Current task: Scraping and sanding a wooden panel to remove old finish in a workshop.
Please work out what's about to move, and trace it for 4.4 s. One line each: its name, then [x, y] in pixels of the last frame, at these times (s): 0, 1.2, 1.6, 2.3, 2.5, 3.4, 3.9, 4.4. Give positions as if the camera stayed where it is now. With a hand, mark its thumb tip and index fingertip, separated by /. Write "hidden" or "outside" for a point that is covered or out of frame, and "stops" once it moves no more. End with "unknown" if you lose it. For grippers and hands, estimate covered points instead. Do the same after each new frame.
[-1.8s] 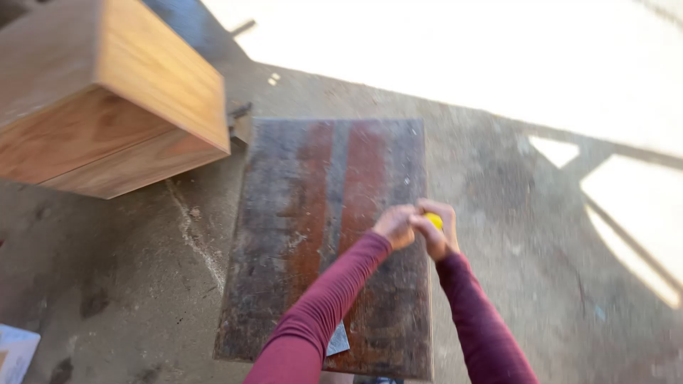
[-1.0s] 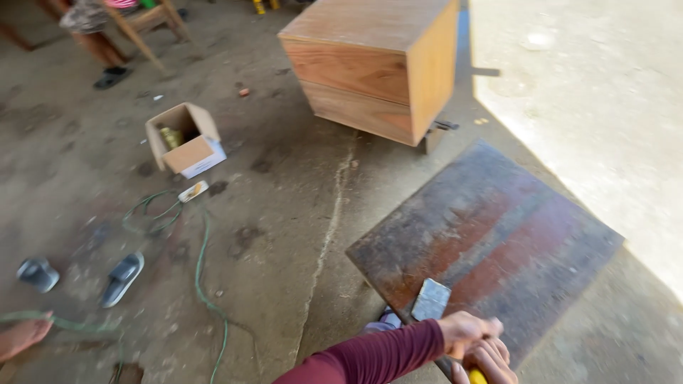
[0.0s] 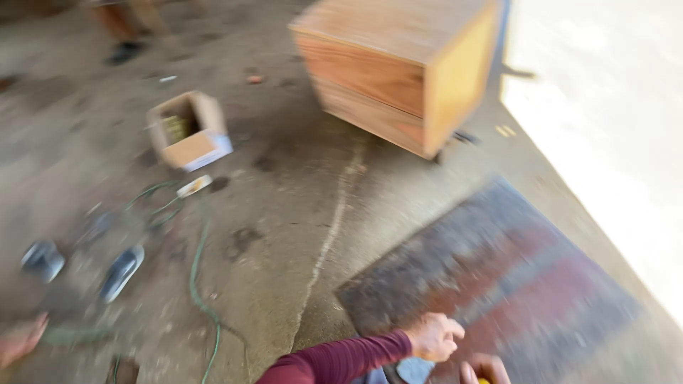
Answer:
yellow-handled chisel: [482, 381] [418, 331] [448, 324] [501, 325] [550, 327] [612, 317] [600, 287] [612, 279]
left hand: [453, 345]/[459, 336] [433, 334]/[423, 340] [463, 321]/[457, 335] [519, 349]/[521, 344] [566, 353]/[564, 348] [575, 336]/[571, 331] [584, 334]/[576, 327] [584, 321]/[575, 315]
right hand: [469, 367]/[469, 366] [572, 334]/[572, 304] [541, 348]/[557, 326] outside outside outside/[631, 291] [633, 286]/[640, 283] [642, 262]/[661, 276]

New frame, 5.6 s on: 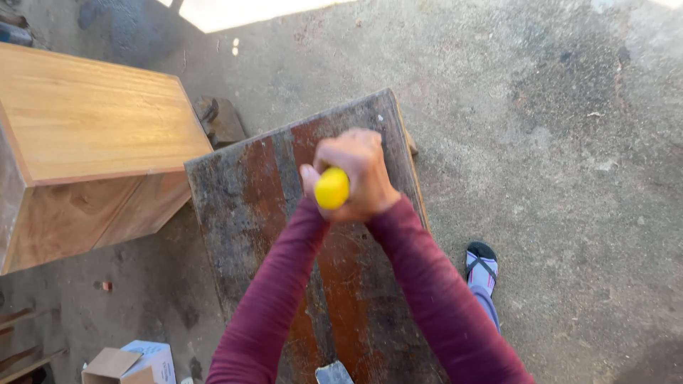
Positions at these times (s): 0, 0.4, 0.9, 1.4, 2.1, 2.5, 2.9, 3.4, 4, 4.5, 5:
yellow-handled chisel: [339, 179] [321, 120] [319, 165] [329, 201] [322, 165] [327, 187] [368, 221] [382, 213] [379, 209] [376, 203] [373, 207]
left hand: [333, 166]/[343, 160] [321, 183]/[334, 175] [305, 194]/[325, 184] [287, 145]/[320, 130] [285, 129]/[323, 109] [341, 136]/[357, 115] [333, 201]/[332, 178] [386, 248]/[369, 218] stops
right hand: [304, 173]/[326, 176] [289, 117]/[314, 116] [287, 157]/[311, 155] [300, 193]/[321, 189] [292, 160]/[314, 156] [299, 188]/[318, 184] [349, 263]/[346, 246] [412, 222]/[416, 186] [407, 190]/[413, 170] [403, 194]/[414, 173] [399, 198]/[408, 176]

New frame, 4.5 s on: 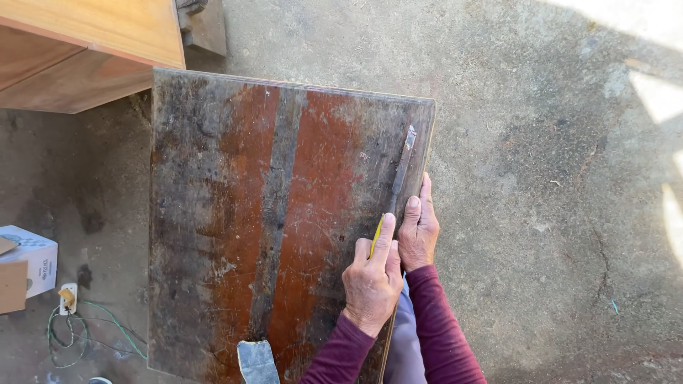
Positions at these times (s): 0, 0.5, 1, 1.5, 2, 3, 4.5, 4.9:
yellow-handled chisel: [390, 206] [385, 209] [386, 208] [385, 214] [396, 179] [289, 220] [354, 267] [350, 241]
left hand: [395, 248]/[388, 217] [390, 250]/[382, 218] [391, 239]/[384, 208] [390, 252]/[382, 220] [398, 229]/[391, 196] [301, 255]/[283, 228] [362, 341]/[342, 276] [351, 279]/[343, 243]
right hand: [414, 199]/[428, 177] [409, 201]/[422, 179] [411, 200]/[422, 176] [411, 201]/[424, 179] [414, 202]/[427, 179] [338, 284]/[319, 250] [393, 232]/[436, 211] [370, 187]/[443, 161]

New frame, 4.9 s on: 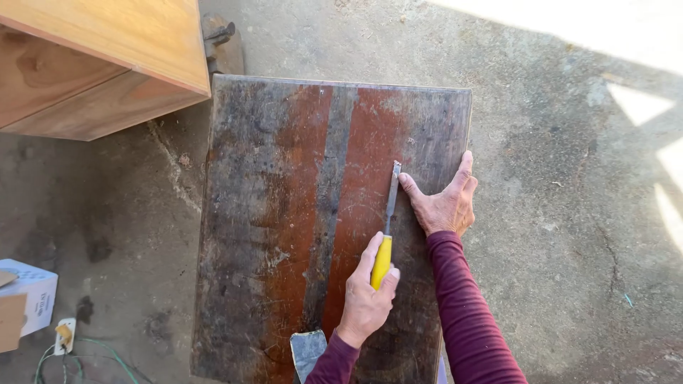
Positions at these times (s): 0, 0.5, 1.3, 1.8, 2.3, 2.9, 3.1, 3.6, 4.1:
yellow-handled chisel: [387, 229] [399, 211] [398, 213] [389, 212] [400, 195] [405, 200] [407, 201] [307, 192] [310, 182]
left hand: [391, 266]/[378, 232] [400, 246]/[388, 215] [400, 241]/[390, 212] [397, 241]/[386, 212] [400, 233]/[389, 204] [405, 237]/[394, 208] [409, 229]/[398, 199] [324, 213]/[299, 197] [325, 207]/[303, 190]
right hand: [403, 177]/[474, 152] [405, 173]/[475, 152] [402, 177]/[479, 155] [400, 182]/[478, 157] [402, 181]/[483, 155] [407, 179]/[485, 155] [409, 179]/[487, 155] [376, 246]/[372, 209] [527, 38]/[562, 14]

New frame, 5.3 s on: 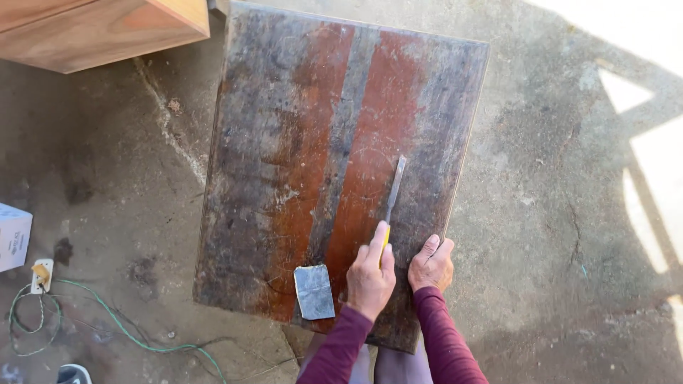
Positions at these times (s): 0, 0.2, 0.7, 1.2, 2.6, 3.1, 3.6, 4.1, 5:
yellow-handled chisel: [387, 218] [386, 230] [382, 242] [390, 214] [394, 181] [398, 193] [399, 163] [397, 183] [398, 201]
left hand: [389, 248]/[381, 223] [389, 259]/[382, 233] [387, 267]/[377, 240] [394, 246]/[383, 220] [399, 214]/[387, 189] [402, 217]/[392, 191] [405, 196]/[394, 171] [399, 217]/[388, 190] [402, 228]/[393, 200]

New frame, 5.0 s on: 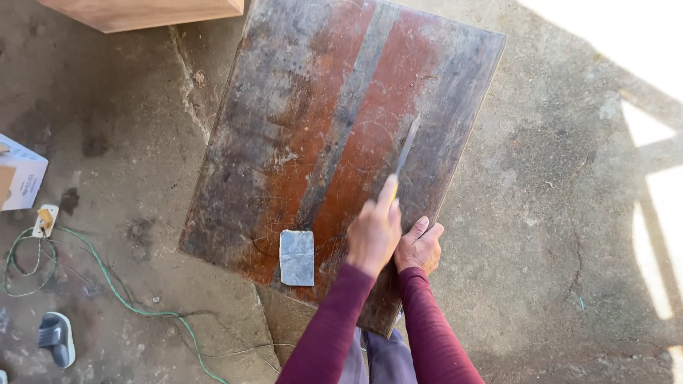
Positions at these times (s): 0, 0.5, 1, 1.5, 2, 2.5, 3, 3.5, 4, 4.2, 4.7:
yellow-handled chisel: [397, 174] [392, 171] [397, 156] [388, 149] [372, 184] [393, 143] [378, 175] [382, 160] [378, 158] [384, 146] [379, 165]
left hand: [398, 201]/[393, 173] [394, 196]/[389, 169] [396, 184]/[389, 157] [391, 176]/[383, 150] [374, 211]/[370, 185] [390, 183]/[383, 153] [378, 204]/[373, 176] [383, 203]/[369, 189] [379, 209]/[370, 197] [380, 203]/[373, 190] [378, 208]/[372, 188]
right hand: [423, 217]/[428, 229] [425, 212]/[431, 224] [428, 214]/[433, 227] [430, 209]/[434, 222] [432, 208]/[437, 221] [431, 208]/[436, 221] [430, 211]/[440, 216] [360, 190]/[358, 179] [357, 185]/[363, 183] [364, 174]/[369, 175] [360, 182]/[367, 185]

